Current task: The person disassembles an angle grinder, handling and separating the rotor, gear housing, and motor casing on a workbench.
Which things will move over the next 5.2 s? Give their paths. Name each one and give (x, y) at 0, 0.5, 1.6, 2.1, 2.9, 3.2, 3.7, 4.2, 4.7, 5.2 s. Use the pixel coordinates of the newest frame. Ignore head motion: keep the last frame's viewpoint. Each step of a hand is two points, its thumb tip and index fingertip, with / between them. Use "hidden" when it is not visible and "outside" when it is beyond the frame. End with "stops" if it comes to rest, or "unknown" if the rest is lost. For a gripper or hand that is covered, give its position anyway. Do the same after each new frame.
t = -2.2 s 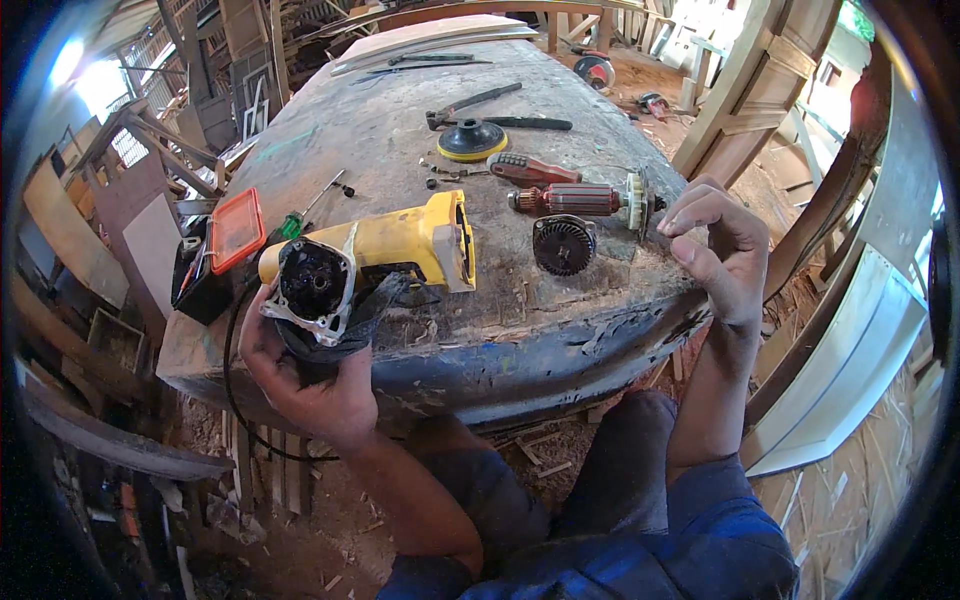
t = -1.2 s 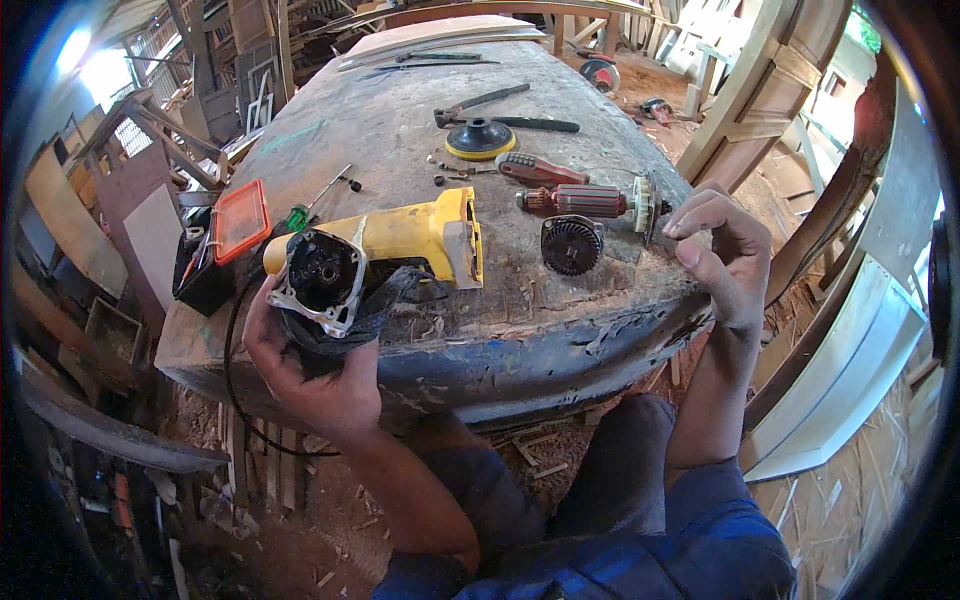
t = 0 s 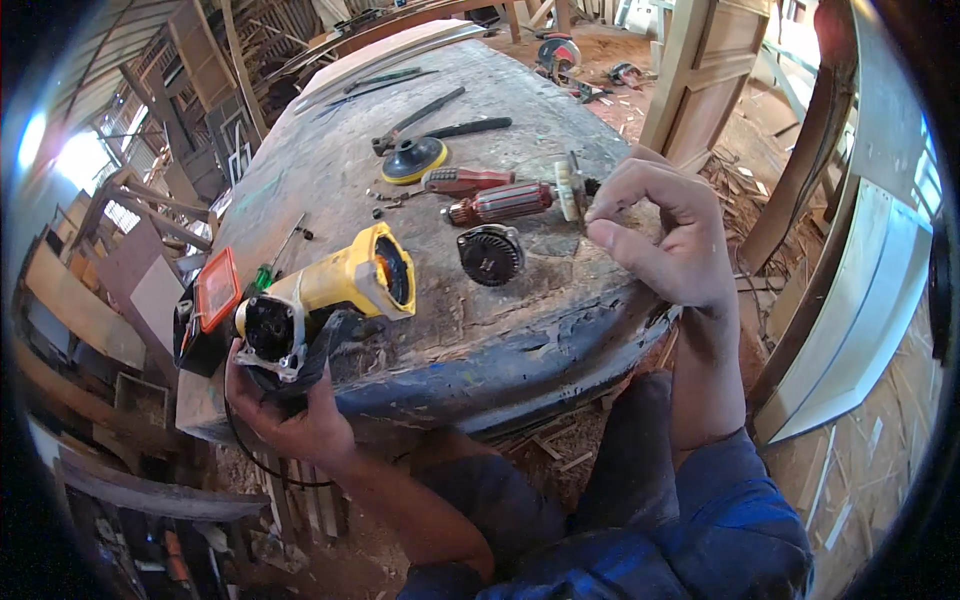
silver metal gear housing: (271, 331) (264, 332) (276, 333) (278, 330) (280, 332) (285, 330) (298, 322) stops
left hand: (311, 352)/(235, 346) (300, 350)/(232, 350) (318, 349)/(237, 350) (319, 350)/(237, 348) (325, 354)/(238, 349) (330, 351)/(242, 345) (341, 354)/(257, 339) stops
right hand: (601, 230)/(606, 217) (567, 330)/(517, 240) (575, 354)/(525, 299) (577, 377)/(521, 289) (601, 367)/(559, 215) (587, 240)/(575, 152) (556, 252)/(452, 224) (559, 257)/(478, 221) (539, 273)/(479, 214) (509, 285)/(453, 192)

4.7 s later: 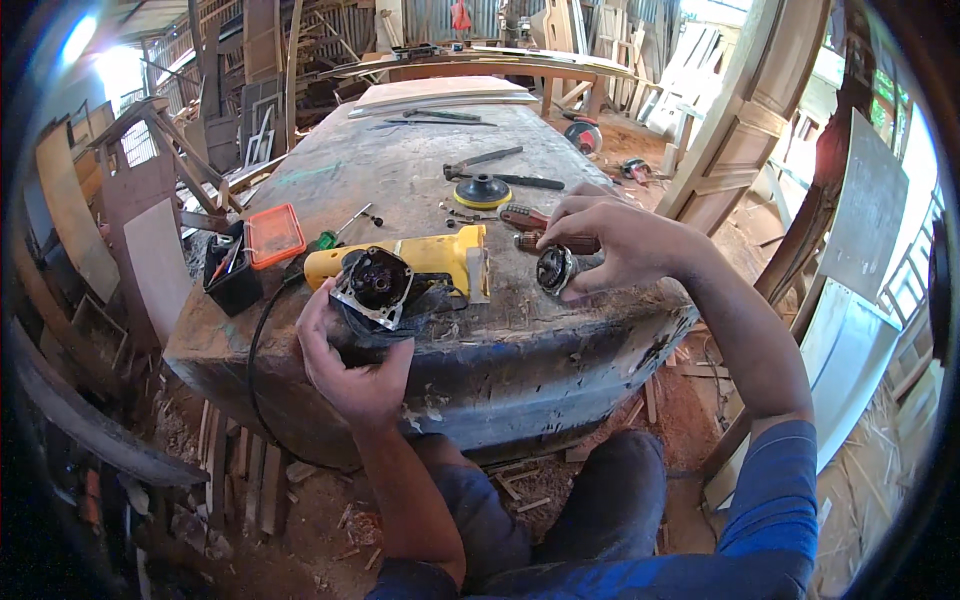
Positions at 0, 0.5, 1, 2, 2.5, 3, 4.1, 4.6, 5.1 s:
silver metal gear housing: (375, 283) (371, 281) (371, 285) (374, 284) (362, 286) (329, 295) (567, 450) (555, 451) (589, 418)
black rag: (382, 330) (379, 328) (380, 329) (383, 329) (387, 325) (363, 330) (530, 459) (515, 465) (496, 437)
bevel gear with bearing plate: (557, 268) (555, 267) (570, 235) (547, 258) stops
left hand: (399, 329)/(327, 284) (397, 325)/(323, 282) (396, 332)/(323, 285) (399, 333)/(325, 284) (388, 328)/(317, 285) (373, 326)/(287, 296) (545, 481)/(532, 426) (527, 474)/(510, 449) (488, 456)/(470, 442)
right hand: (578, 297)/(543, 244) (560, 297)/(537, 220) (574, 265)/(580, 165) (563, 284)/(545, 213) (693, 245)/(695, 240) (544, 464)/(547, 464) (570, 488)/(570, 413) (557, 482)/(556, 412) (580, 457)/(580, 384)

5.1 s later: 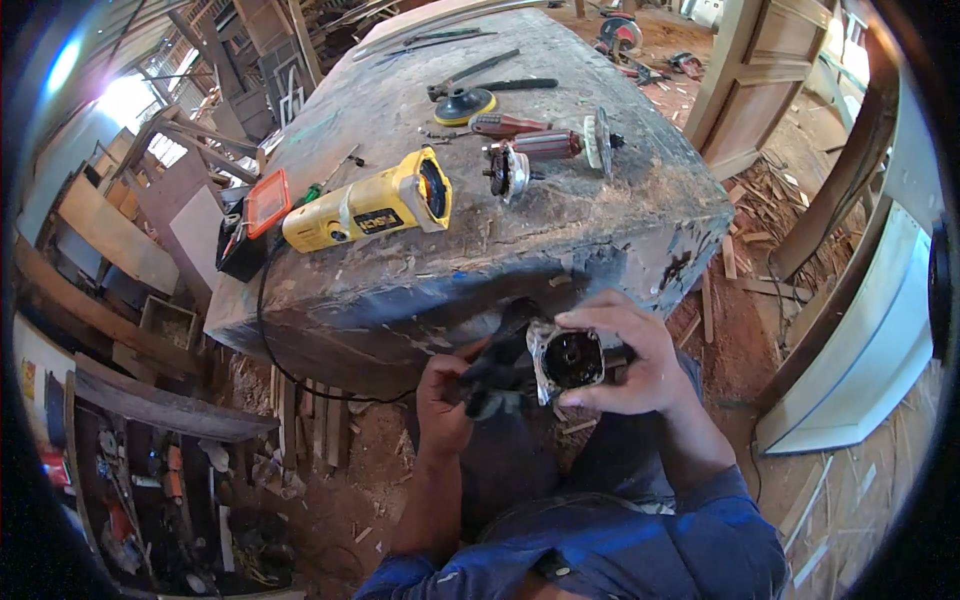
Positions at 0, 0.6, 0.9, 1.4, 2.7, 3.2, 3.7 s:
silver metal gear housing: (570, 360) (646, 204) (686, 150) (666, 153) (667, 170) stops
black rag: (499, 367) (502, 375) (500, 389) (504, 391) (654, 383) (681, 463) (605, 488)
left hand: (491, 388)/(472, 372) (485, 398)/(471, 383) (489, 409)/(477, 391) (491, 411)/(480, 390) (465, 406)/(450, 393) (428, 440)/(418, 438) (525, 494)/(510, 491)
right hand: (565, 402)/(563, 318) (636, 249)/(661, 158) (678, 174)/(687, 127) (668, 176)/(676, 142) (663, 397)/(657, 372) (692, 476)/(684, 446) (613, 501)/(610, 467)

